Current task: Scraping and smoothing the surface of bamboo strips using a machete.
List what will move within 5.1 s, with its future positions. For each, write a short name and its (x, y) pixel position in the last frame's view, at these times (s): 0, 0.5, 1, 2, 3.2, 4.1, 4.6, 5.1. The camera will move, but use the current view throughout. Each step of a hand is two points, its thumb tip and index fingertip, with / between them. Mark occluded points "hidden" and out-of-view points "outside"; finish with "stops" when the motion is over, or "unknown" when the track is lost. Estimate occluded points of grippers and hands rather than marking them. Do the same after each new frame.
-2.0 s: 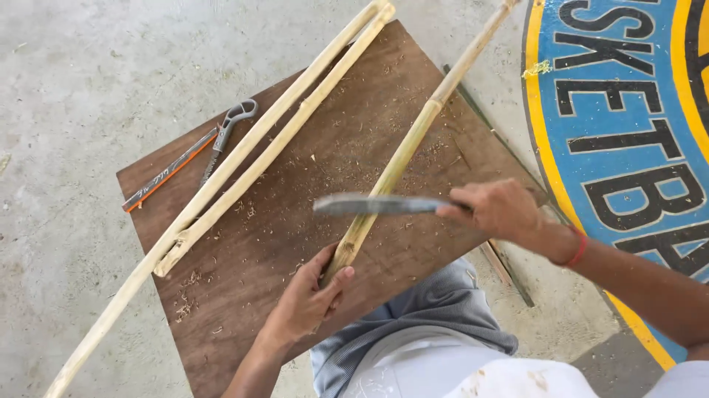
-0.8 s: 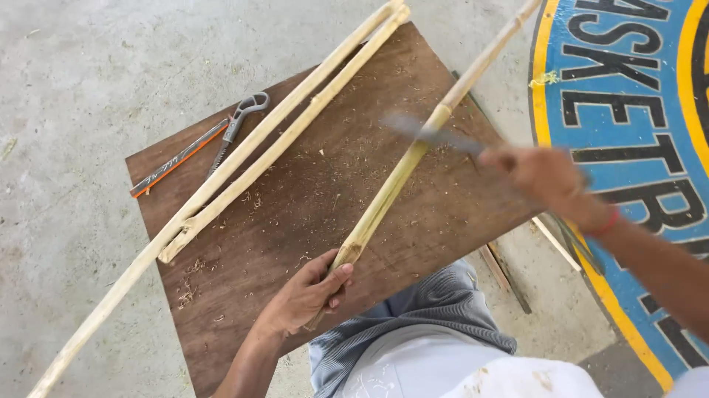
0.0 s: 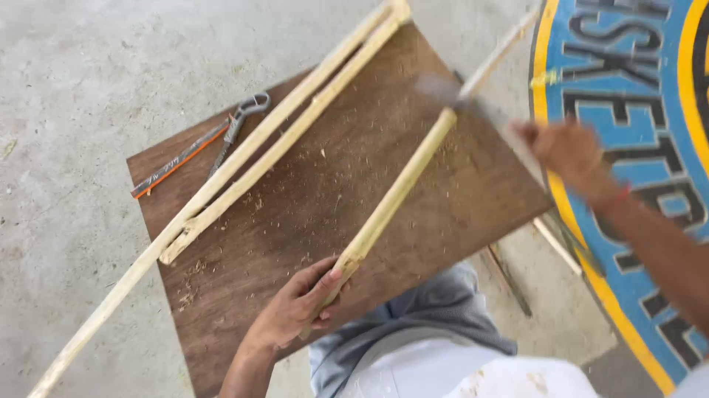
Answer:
machete: (493, 116) (434, 183) (418, 199) (475, 109) (434, 183) (494, 115) (441, 188) (447, 160)
greenish partly scraped bamboo stick: (438, 133) (430, 130) (427, 135) (428, 132) (433, 138) (428, 140) (430, 140) (426, 143)
left hand: (339, 264)/(354, 269) (359, 271)/(353, 247) (354, 271)/(344, 244) (347, 277)/(353, 258) (354, 279)/(354, 251) (339, 275)/(351, 254) (335, 278)/(349, 258) (342, 292)/(332, 249)
right hand: (494, 147)/(500, 146) (465, 190)/(480, 184) (450, 205)/(467, 193) (499, 118)/(517, 130) (459, 192)/(481, 185) (497, 151)/(512, 154) (473, 192)/(490, 187) (468, 173)/(480, 169)

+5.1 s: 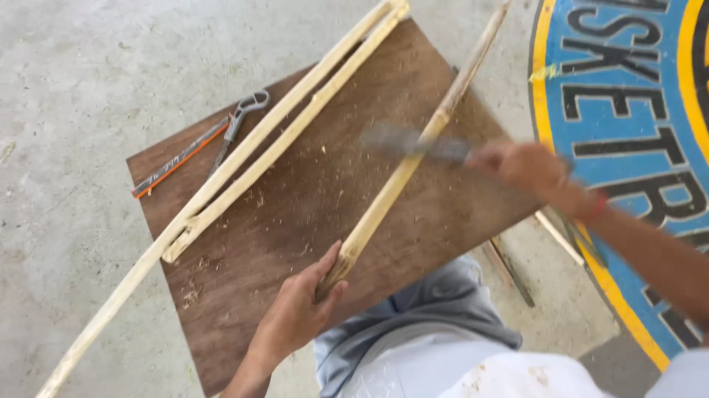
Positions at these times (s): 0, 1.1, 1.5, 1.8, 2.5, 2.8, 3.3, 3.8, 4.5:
machete: (452, 149) (496, 67) (453, 52) (433, 139) (508, 100) (448, 162) (486, 112) (521, 68) (501, 90)
greenish partly scraped bamboo stick: (432, 132) (447, 71) (445, 75) (270, 79) (359, 196) (375, 200) (375, 206) (369, 202) (379, 194)
left hand: (347, 283)/(336, 240) (398, 170)/(425, 166) (296, 123)/(277, 92) (203, 112)/(137, 1) (337, 230)/(317, 240) (355, 236)/(334, 239) (352, 248)/(335, 231) (345, 250)/(329, 225) (363, 231)/(341, 233)
right hand: (474, 162)/(486, 159) (460, 112)/(450, 110) (445, 108)/(455, 94) (467, 130)/(465, 86) (515, 123)/(542, 131) (468, 163)/(495, 164) (504, 126)/(522, 136) (524, 104)/(548, 122) (507, 116)/(521, 127)

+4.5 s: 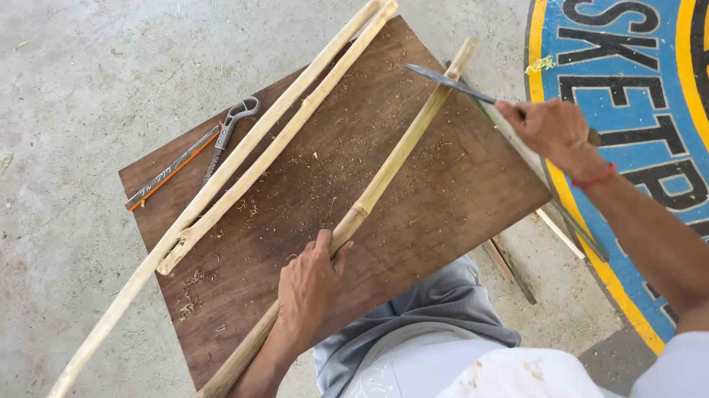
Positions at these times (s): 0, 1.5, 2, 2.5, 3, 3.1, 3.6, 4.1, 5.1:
machete: (482, 96) (445, 141) (428, 164) (437, 147) (415, 186) (445, 138) (514, 65) (477, 96) (454, 115)
greenish partly scraped bamboo stick: (362, 209) (361, 209) (357, 217) (357, 221) (355, 214) (353, 221) (353, 217) (356, 226) (348, 235)
left hand: (348, 247)/(327, 249) (341, 251)/(321, 234) (342, 242)/(321, 260) (345, 250)/(319, 265) (347, 238)/(328, 246) (346, 240)/(327, 250) (347, 245)/(326, 251) (346, 257)/(330, 229) (340, 262)/(325, 233)
right hand: (489, 123)/(505, 132) (474, 141)/(495, 145) (455, 164)/(481, 164) (470, 141)/(483, 143) (446, 187)/(473, 180) (470, 143)/(486, 143) (523, 97)/(539, 113) (488, 123)/(502, 131) (475, 118)/(496, 129)

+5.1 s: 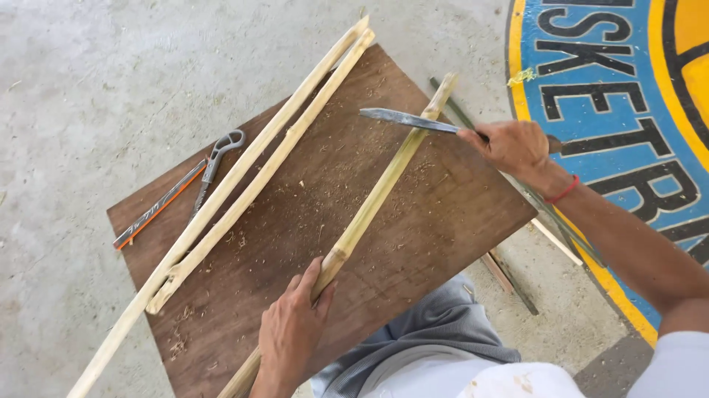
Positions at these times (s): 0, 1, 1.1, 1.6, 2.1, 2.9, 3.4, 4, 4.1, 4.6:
machete: (443, 127) (508, 88) (502, 82) (463, 134) (512, 87) (479, 99) (465, 108) (471, 101) (457, 123) (501, 86)
left hand: (333, 280)/(317, 251) (317, 288)/(310, 249) (320, 287)/(313, 247) (328, 289)/(320, 248) (330, 286)/(317, 250) (334, 279)/(318, 251) stops
right hand: (464, 130)/(486, 140) (515, 100)/(529, 120) (510, 102)/(524, 120) (485, 129)/(496, 136) (521, 97)/(534, 113) (490, 121)/(499, 133) (487, 114)/(500, 127) (482, 120)/(498, 136) (483, 118)/(497, 132) (514, 97)/(530, 114)

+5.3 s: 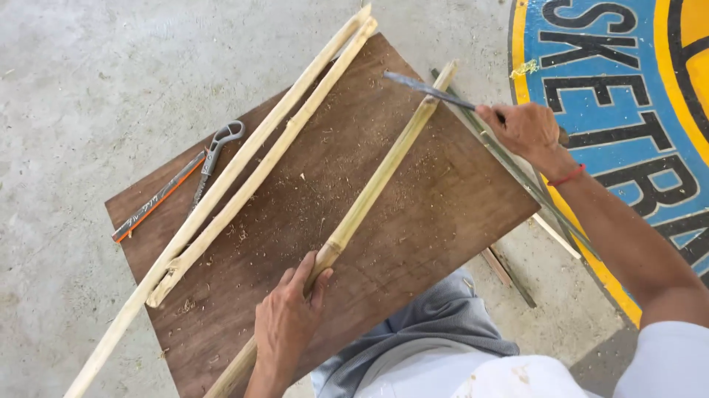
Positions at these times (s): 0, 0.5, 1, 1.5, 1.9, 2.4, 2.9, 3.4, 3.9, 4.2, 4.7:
machete: (461, 103) (472, 92) (448, 122) (450, 107) (425, 144) (446, 126) (459, 120) (481, 109) (450, 124) (449, 112) (436, 120)
greenish partly scraped bamboo stick: (335, 244) (332, 243) (341, 242) (344, 235) (337, 245) (339, 247) (337, 253) (327, 252) (329, 256) stops
left hand: (328, 276)/(310, 255) (328, 275)/(310, 250) (330, 273)/(314, 249) (334, 273)/(318, 248) (332, 272)/(317, 247) (331, 276)/(316, 248) (324, 285)/(310, 254) (321, 280)/(305, 260) (321, 283)/(306, 260) (322, 290)/(306, 262) (322, 293)/(305, 266)
right hand: (477, 120)/(491, 132) (489, 105)/(502, 120) (463, 129)/(484, 138) (460, 134)/(478, 141) (452, 148)/(471, 149) (464, 134)/(478, 135) (479, 124)/(494, 134) (498, 119)/(505, 133) (471, 132)/(484, 140) (471, 121)/(481, 127) (458, 127)/(474, 134)

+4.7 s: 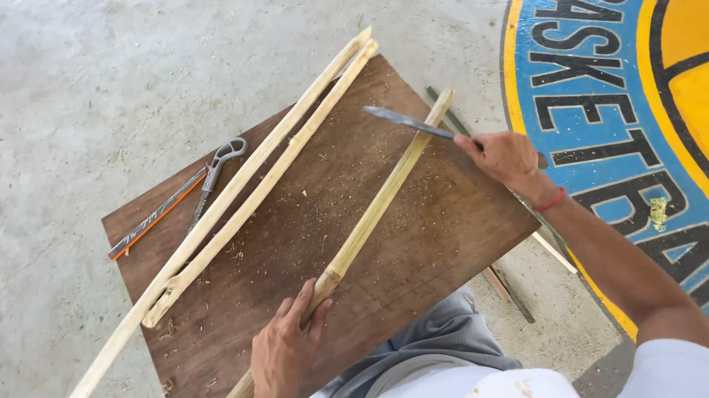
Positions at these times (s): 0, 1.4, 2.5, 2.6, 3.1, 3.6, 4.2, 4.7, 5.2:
machete: (441, 133) (463, 112) (481, 111) (479, 111) (496, 116) (411, 175) (428, 153) (474, 123) (481, 104)
greenish partly scraped bamboo stick: (333, 273) (327, 274) (304, 272) (304, 268) (298, 262) (332, 234) (334, 247) (334, 251) (335, 255)
left hand: (329, 306)/(311, 278) (315, 309)/(301, 280) (288, 302)/(276, 278) (285, 302)/(275, 277) (283, 294)/(270, 272) (320, 264)/(301, 252) (327, 275)/(311, 275) (326, 272)/(312, 272) (324, 276)/(313, 298)
right hand: (464, 141)/(479, 148) (475, 117)/(487, 125) (501, 118)/(508, 155) (497, 118)/(505, 155) (513, 122)/(512, 156) (433, 181)/(456, 191) (450, 161)/(476, 173) (479, 137)/(494, 151) (491, 120)/(511, 127)

